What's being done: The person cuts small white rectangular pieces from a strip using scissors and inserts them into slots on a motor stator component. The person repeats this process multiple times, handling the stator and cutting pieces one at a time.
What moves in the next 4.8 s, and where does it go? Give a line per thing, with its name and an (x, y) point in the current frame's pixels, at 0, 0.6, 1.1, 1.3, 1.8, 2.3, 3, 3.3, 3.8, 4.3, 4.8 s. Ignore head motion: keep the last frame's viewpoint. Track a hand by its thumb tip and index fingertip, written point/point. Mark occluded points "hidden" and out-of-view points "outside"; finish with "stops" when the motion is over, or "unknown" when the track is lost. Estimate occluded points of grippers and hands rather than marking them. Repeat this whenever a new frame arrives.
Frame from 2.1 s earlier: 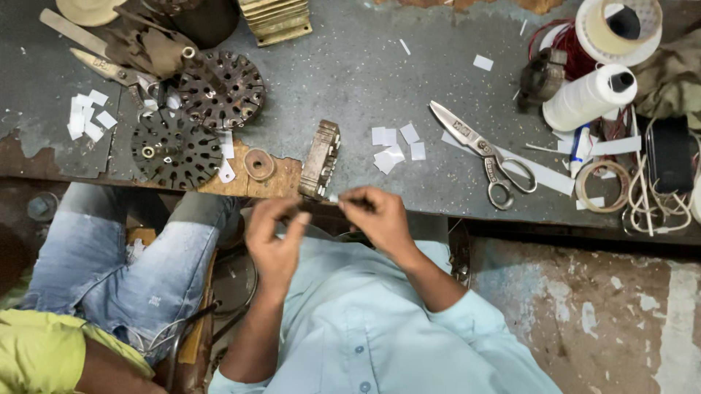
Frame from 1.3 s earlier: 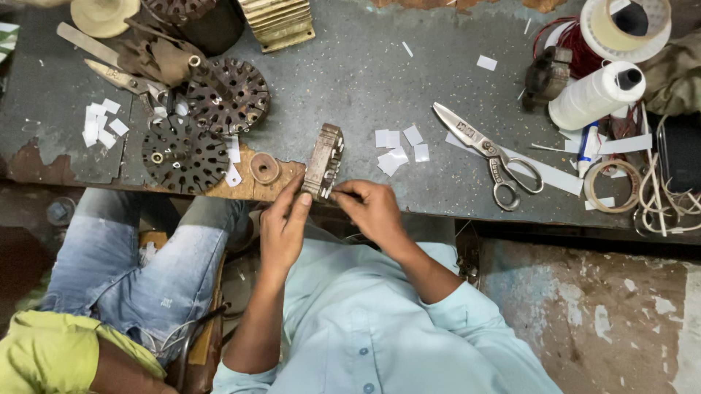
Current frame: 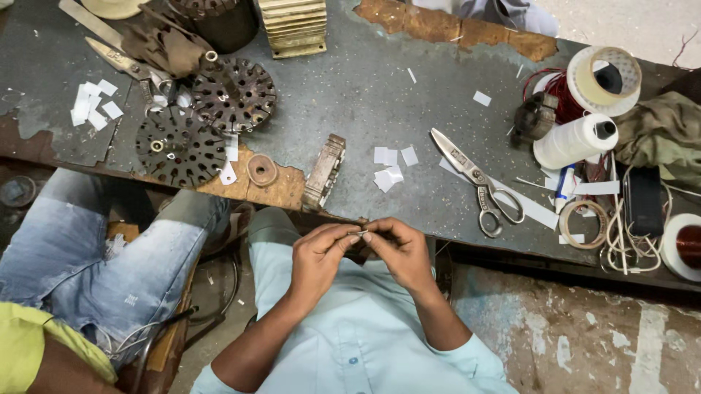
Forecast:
small white paper piece: (360, 233) (354, 237) (347, 195) (341, 197) (329, 188) (325, 187) hidden hidden hidden hidden hidden
small white paper piece: (410, 155) (410, 155) (410, 155) (410, 155) (410, 155) (410, 155) (410, 155) (407, 156) (424, 166) (332, 224) (333, 228)
left hand: (352, 237)/(353, 226) (346, 244)/(348, 231) (314, 211)/(283, 172) (312, 204)/(297, 172) (308, 192)/(298, 168) (302, 191)/(292, 159) (298, 188)/(295, 158) (305, 178)/(290, 144) (305, 169)/(292, 147) (321, 229)/(320, 217) (322, 229)/(324, 220)
right hand: (369, 235)/(368, 230) (366, 235)/(364, 231) (357, 204)/(354, 198) (352, 202)/(351, 195) (340, 192)/(338, 184) (336, 190)/(336, 184) (330, 201)/(328, 184) (401, 152)/(403, 144) (411, 167)/(414, 161) (340, 230)/(335, 222) (341, 231)/(334, 223)

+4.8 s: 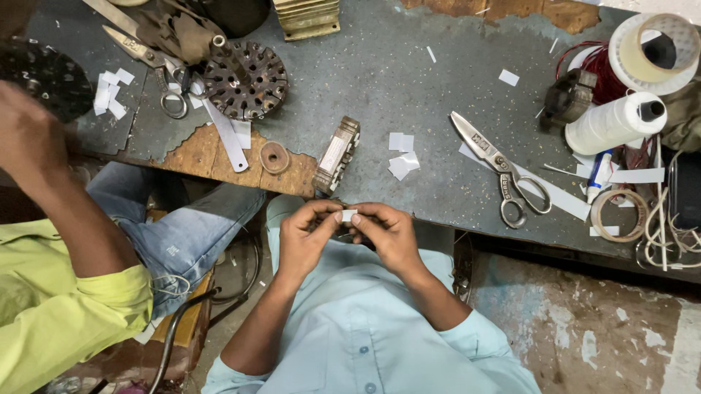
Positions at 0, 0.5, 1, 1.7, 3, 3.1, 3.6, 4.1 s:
small white paper piece: (348, 216) (338, 219) (336, 184) (334, 182) hidden hidden hidden hidden
small white paper piece: (399, 170) (399, 170) (399, 170) (399, 170) (368, 222) (366, 218) (355, 218) (350, 170)
left hand: (338, 216)/(340, 207) (326, 219)/(325, 210) (307, 179)/(304, 160) (307, 178)/(305, 152) (354, 224)/(352, 211) (351, 223)/(350, 212) (345, 223)/(349, 210) (311, 193)/(300, 172)
right hand: (357, 218)/(351, 210) (340, 227)/(337, 213) (342, 188)/(342, 180) (341, 185)/(342, 177) (369, 227)/(370, 219) (368, 223)/(367, 216) (366, 212)/(361, 209) (357, 178)/(356, 171)

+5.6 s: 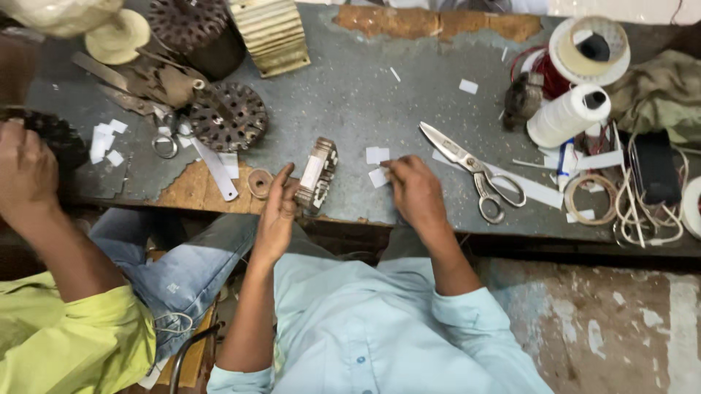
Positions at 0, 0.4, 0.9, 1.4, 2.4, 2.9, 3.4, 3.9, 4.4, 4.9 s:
metal motor stator: (317, 175) (314, 170) (314, 170) (314, 170) (321, 154) (304, 167) (305, 166) (304, 169) (316, 170) (317, 171)
small white paper piece: (387, 172) (382, 171) (343, 210) (343, 209) (338, 177) (329, 177) (322, 180) hidden hidden hidden
small white paper piece: (377, 177) (377, 177) (377, 177) (377, 177) (377, 177) (377, 177) (377, 177) (377, 177) (377, 177) (395, 169)
left hand: (290, 200)/(288, 164) (289, 203)/(275, 182) (335, 212)/(331, 204) (334, 217)/(334, 201) (318, 163)/(308, 132) (287, 173)/(285, 147) (287, 175)/(285, 149) (289, 175)/(286, 149) (310, 185)/(303, 157) (299, 198)/(280, 175)
right hand: (390, 174)/(388, 163) (379, 169)/(380, 164) (362, 204)/(358, 194) (365, 194)/(361, 189) (349, 177)/(350, 170) (341, 178)/(342, 173) (330, 179)/(333, 167) (332, 177)/(334, 171) (362, 178)/(362, 170) (398, 170)/(405, 162)

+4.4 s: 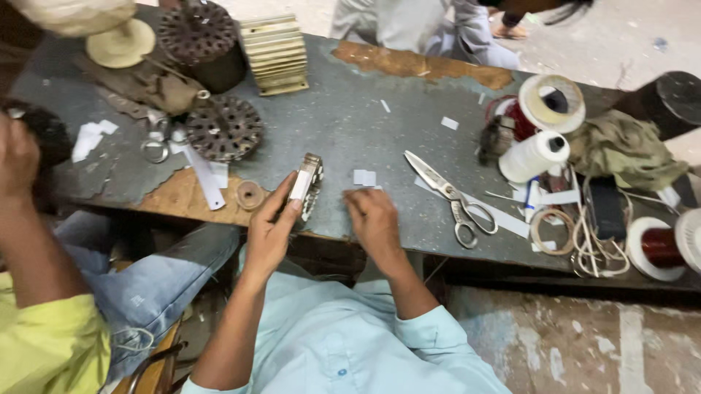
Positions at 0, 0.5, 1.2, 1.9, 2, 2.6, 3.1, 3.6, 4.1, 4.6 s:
small white paper piece: (375, 190) (381, 194) (350, 238) (326, 245) (323, 247) (322, 198) (316, 196) hidden hidden hidden
left hand: (298, 202)/(293, 175) (286, 214)/(270, 190) (347, 245)/(342, 233) (318, 247)/(319, 236) (314, 248)/(314, 239) (295, 204)/(286, 175) (292, 199)/(274, 173) (288, 197)/(278, 172) (294, 181)/(281, 154) (292, 179)/(278, 154)
right hand: (348, 201)/(349, 193) (382, 196)/(388, 189) (369, 232)/(367, 227) (336, 247)/(331, 239) (330, 252)/(326, 242) (326, 200)/(327, 193) (317, 199)/(320, 191) (314, 203)/(314, 196) (368, 170)/(371, 162) (369, 180)/(369, 170)

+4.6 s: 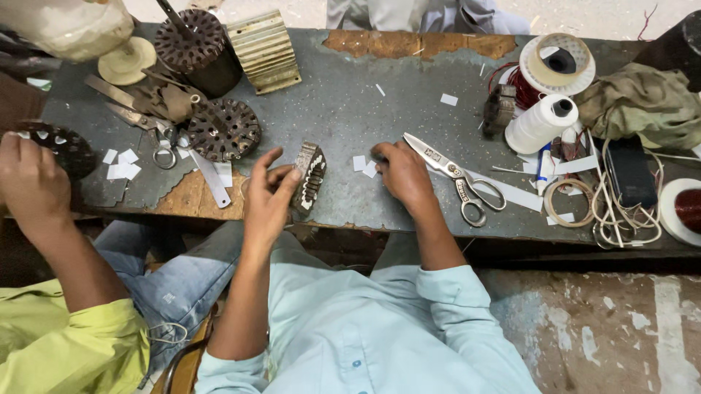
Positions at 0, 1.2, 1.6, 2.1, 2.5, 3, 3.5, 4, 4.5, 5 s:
large steel scissors: (455, 173) (455, 173) (455, 173) (455, 173) (455, 173) (455, 173) (455, 173) (455, 173) (462, 176) (515, 236)
long white paper strip: (482, 184) (482, 184) (482, 184) (482, 184) (482, 184) (482, 184) (482, 184) (482, 184) (482, 184) (456, 211)
small white paper piece: (371, 169) (328, 234) (312, 224) (309, 207) (310, 205) hidden hidden hidden hidden hidden
small white paper piece: (359, 163) (359, 163) (359, 163) (359, 163) (359, 163) (359, 163) (354, 189) (373, 224) (399, 234) (409, 191)
left hand: (295, 172)/(280, 149) (320, 242)/(321, 230) (302, 231)/(296, 220) (290, 208)/(285, 192) (288, 206)/(283, 186) (280, 207)/(278, 187) (329, 235)/(323, 223) (363, 230)/(362, 223) (393, 242)/(394, 224) (412, 216)/(414, 211)
right hand: (374, 166)/(373, 156) (340, 231)/(336, 228) (323, 227)/(320, 222) (317, 210)/(318, 204) (320, 210)/(320, 204) (332, 200)/(330, 193) (362, 184)/(363, 182) (390, 225)/(388, 217) (479, 209)/(484, 189) (475, 265)/(483, 257)

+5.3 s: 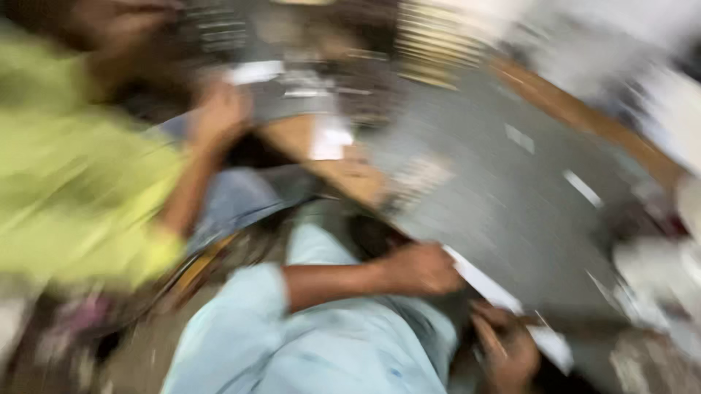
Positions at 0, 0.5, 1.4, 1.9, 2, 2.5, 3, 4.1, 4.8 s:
large steel scissors: (515, 320) (510, 315) (501, 308) (446, 293) (444, 293) (446, 295) (442, 277) stops
long white paper strip: (504, 301) (481, 249) (537, 261) (515, 252) (514, 255) (526, 221) stops
small white paper piece: hidden hidden (452, 256) (447, 251) (446, 251) (442, 242) (451, 191) stops
left hand: (447, 284)/(443, 282) (463, 248)/(470, 232) (446, 258)/(446, 256) (443, 252)/(441, 253) (442, 251)/(440, 252) (436, 243)/(437, 233) (444, 233)/(449, 222) (447, 229)/(451, 218) (441, 229)/(445, 218)
right hand: (478, 314)/(488, 306) (451, 230)/(459, 231) (466, 305)/(469, 309) (426, 331)/(431, 326) (423, 328)/(429, 326) (423, 323)/(428, 325) (421, 318)/(424, 313) (425, 320)/(426, 312) (421, 309)/(425, 310)

